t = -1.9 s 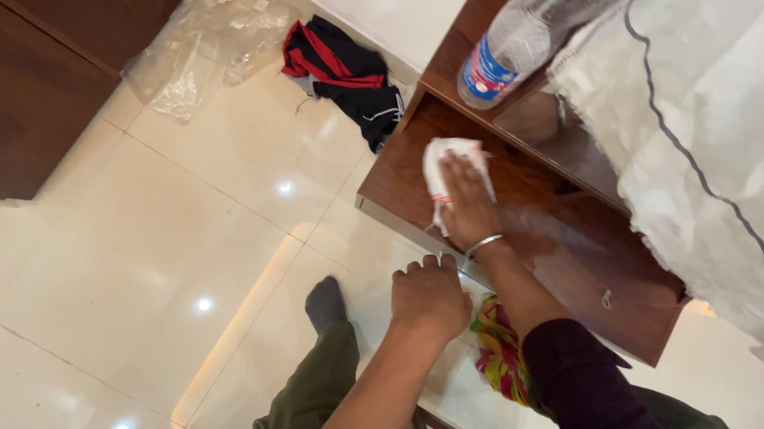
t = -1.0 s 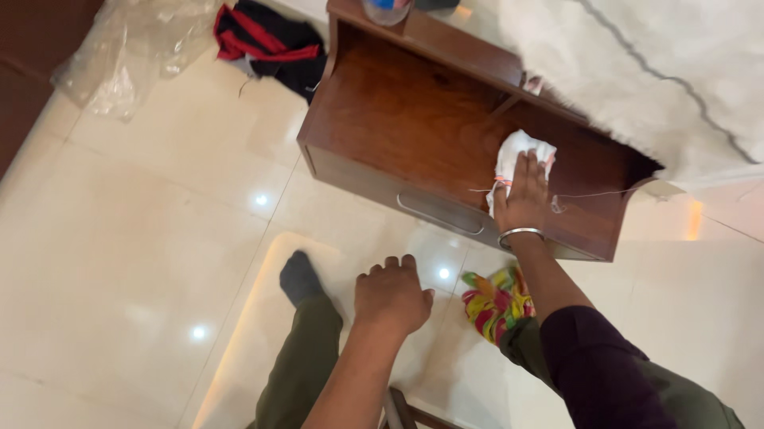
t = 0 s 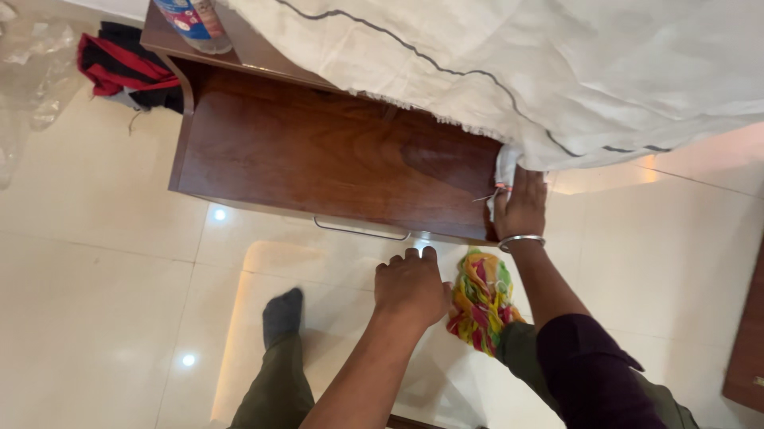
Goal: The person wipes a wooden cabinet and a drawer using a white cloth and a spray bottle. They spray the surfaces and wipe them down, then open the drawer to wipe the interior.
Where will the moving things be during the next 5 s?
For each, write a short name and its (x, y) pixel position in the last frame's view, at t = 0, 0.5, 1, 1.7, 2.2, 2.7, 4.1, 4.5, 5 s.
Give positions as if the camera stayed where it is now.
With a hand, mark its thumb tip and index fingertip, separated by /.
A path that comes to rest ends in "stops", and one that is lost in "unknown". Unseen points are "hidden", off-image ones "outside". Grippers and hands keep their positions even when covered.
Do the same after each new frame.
white cloth with red stripe: (505, 176) (418, 177) (491, 176) (485, 171) (485, 173) (481, 174) (384, 276) (447, 289) (477, 270)
wooden drawer with metal handle: (362, 224) (362, 224) (373, 219) (360, 263) (359, 272) (352, 282) (362, 251) (362, 256) (364, 239)
left hand: (446, 288)/(422, 263) (425, 299)/(414, 274) (376, 268)/(380, 224) (374, 327)/(369, 295) (365, 360)/(363, 304) (369, 355)/(365, 326) (372, 328)/(375, 314) (373, 322)/(375, 316) (379, 323)/(380, 318)
right hand: (501, 192)/(519, 163) (408, 214)/(412, 169) (474, 212)/(489, 170) (469, 208)/(486, 165) (468, 208)/(487, 167) (465, 209)/(482, 169) (387, 292)/(383, 262) (446, 301)/(451, 282) (471, 281)/(484, 264)

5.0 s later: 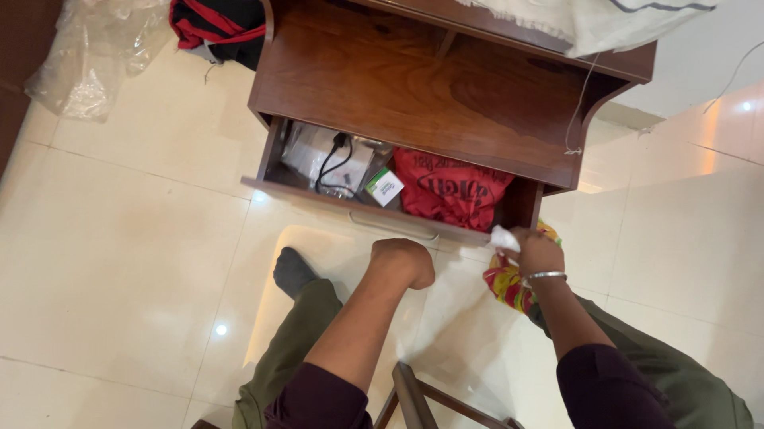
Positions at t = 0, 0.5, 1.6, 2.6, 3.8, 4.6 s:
white cloth with red stripe: (504, 240) (509, 202) (448, 191) (474, 203) (366, 195) (285, 164)
wooden drawer with metal handle: (394, 205) (397, 174) (429, 170) (411, 171) (424, 202) (409, 187)
left hand: (410, 276)/(410, 274) (410, 278)/(409, 279) (488, 206)/(477, 180) (470, 201)/(476, 194) (361, 203)/(367, 179) (283, 157)/(291, 146)
right hand: (498, 250)/(511, 234) (493, 219)/(501, 188) (566, 236)/(564, 207) (538, 256)/(535, 214) (483, 275)/(480, 223) (474, 273)/(471, 221)

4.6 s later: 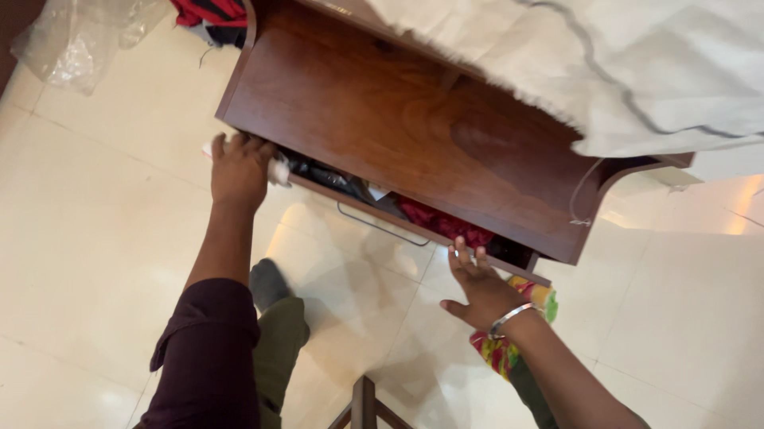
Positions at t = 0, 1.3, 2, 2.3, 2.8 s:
white cloth with red stripe: (265, 166) (473, 240) (446, 146) (472, 149) (502, 148)
wooden drawer with metal handle: (382, 210) (392, 201) (399, 193) stops
left hand: (263, 159)/(274, 148) (473, 253)/(494, 235) (516, 164)/(494, 119) (511, 166)/(502, 120) (532, 138)/(518, 133)
right hand: (442, 306)/(450, 249) (483, 303)/(520, 269) (510, 261)/(559, 213) (517, 260)/(568, 208) (540, 274)/(576, 213)

